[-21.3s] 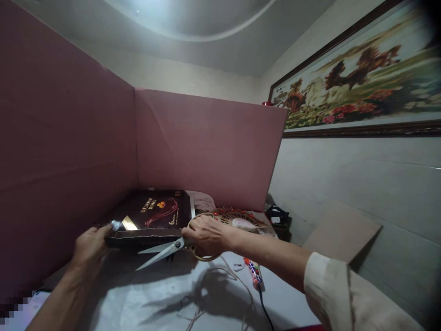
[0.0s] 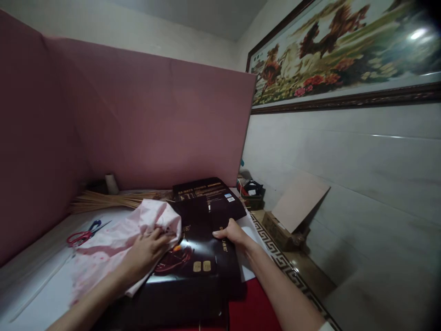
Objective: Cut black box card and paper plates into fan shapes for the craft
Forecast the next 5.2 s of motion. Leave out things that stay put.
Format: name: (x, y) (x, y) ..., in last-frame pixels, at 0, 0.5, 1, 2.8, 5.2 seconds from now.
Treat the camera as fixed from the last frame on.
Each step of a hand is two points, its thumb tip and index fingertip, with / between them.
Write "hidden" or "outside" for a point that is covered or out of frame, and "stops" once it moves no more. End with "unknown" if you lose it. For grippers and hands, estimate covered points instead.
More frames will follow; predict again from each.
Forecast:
black box card with gold logo and picture: (186, 257) (193, 253) (179, 254) (211, 203) (133, 203)
black box card with white label: (209, 196) (209, 196) (209, 196) hidden (200, 191)
gold-handled scissors: hidden hidden hidden (158, 272) (298, 266)
pink cloth: (127, 246) (138, 264) (105, 256) (136, 170) hidden
left hand: (162, 238)/(167, 235) (197, 256)/(206, 256) (162, 240)/(168, 241) (128, 155)/(123, 151) (186, 187)/(187, 187)
right hand: (212, 234)/(213, 227) (210, 233)/(212, 227) (209, 233)/(210, 226) (244, 208)/(241, 206) (323, 297)/(275, 258)

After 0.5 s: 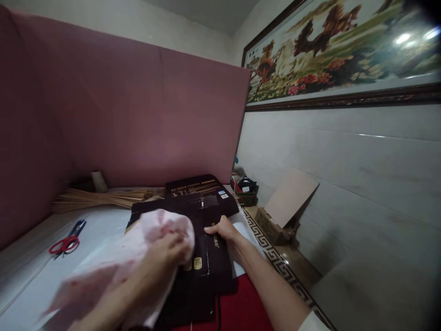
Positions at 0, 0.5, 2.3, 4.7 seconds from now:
black box card with gold logo and picture: (186, 253) (171, 255) (204, 202) (121, 203)
black box card with white label: (202, 191) (202, 191) hidden (192, 189)
gold-handled scissors: hidden hidden (149, 274) (289, 262)
pink cloth: (127, 267) (91, 260) (125, 168) hidden
left hand: (190, 256)/(199, 255) (153, 241)/(160, 241) (116, 153)/(111, 148) (179, 186)/(179, 186)
right hand: (203, 231)/(205, 225) (202, 232)/(204, 225) (237, 206)/(234, 204) (312, 293)/(267, 255)

